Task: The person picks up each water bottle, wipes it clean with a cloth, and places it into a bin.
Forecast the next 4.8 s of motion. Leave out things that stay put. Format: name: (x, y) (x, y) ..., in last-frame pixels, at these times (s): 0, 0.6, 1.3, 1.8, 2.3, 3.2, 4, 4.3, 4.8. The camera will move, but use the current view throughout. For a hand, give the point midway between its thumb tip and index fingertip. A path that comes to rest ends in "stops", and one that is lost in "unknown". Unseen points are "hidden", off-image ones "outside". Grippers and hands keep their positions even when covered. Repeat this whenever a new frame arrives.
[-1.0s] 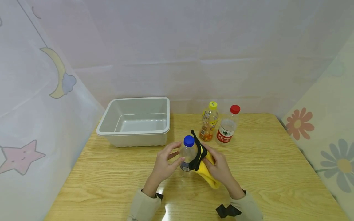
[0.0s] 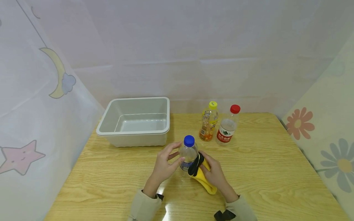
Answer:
yellow cloth with black trim: (201, 173) (201, 174) (203, 172) (206, 162) (205, 159) (201, 164) (199, 172) (201, 170) (225, 168)
right hand: (203, 159) (204, 161) (207, 164) (212, 154) (208, 150) (204, 153) (202, 160) (206, 160) (231, 161)

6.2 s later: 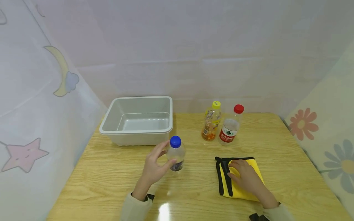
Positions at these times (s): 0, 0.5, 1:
clear bottle with blue cap: (176, 155) (170, 155) (163, 153)
left hand: (176, 152) (170, 152) (163, 150)
right hand: (232, 171) (209, 144) (190, 131)

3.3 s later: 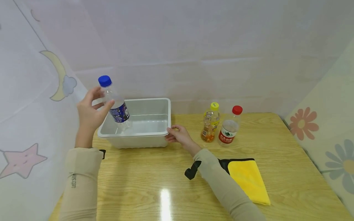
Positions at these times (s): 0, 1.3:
left hand: (109, 94) (115, 102)

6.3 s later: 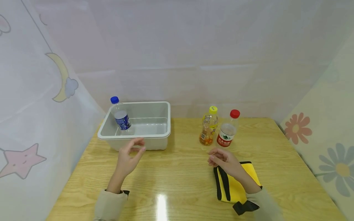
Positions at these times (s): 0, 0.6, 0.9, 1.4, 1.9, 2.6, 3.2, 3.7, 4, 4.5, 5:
bottle with yellow cap and orange label: (210, 126) (210, 126) (210, 126) (210, 126) (210, 126) (209, 126) (209, 126) (205, 129) (201, 132) (200, 139) (197, 151)
left hand: (148, 145) (156, 144) (165, 140) (185, 133) (204, 123) (214, 116) (214, 117) (209, 120) (205, 124) (205, 132) (202, 143)
right hand: (214, 157) (226, 171) (231, 183) (234, 188) (234, 188) (235, 184) stops

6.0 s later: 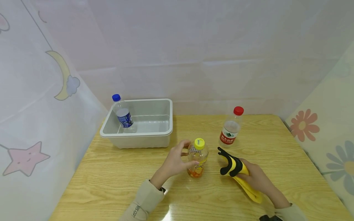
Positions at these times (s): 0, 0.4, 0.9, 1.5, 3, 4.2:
yellow cloth with black trim: (240, 173) (234, 167) (224, 162) (218, 161) (211, 168) (208, 172)
right hand: (239, 169) (235, 162) (228, 158) (219, 157) (211, 162) (210, 165)

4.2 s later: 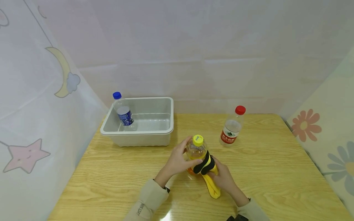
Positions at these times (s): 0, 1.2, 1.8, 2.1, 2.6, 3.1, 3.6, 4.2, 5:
yellow cloth with black trim: (209, 171) (217, 159) (216, 157) (214, 157) (212, 158) (211, 160) (209, 164) (208, 169) (209, 170)
right hand: (211, 165) (222, 158) (221, 152) (217, 152) (214, 152) (213, 154) (211, 157) (210, 160) (212, 163)

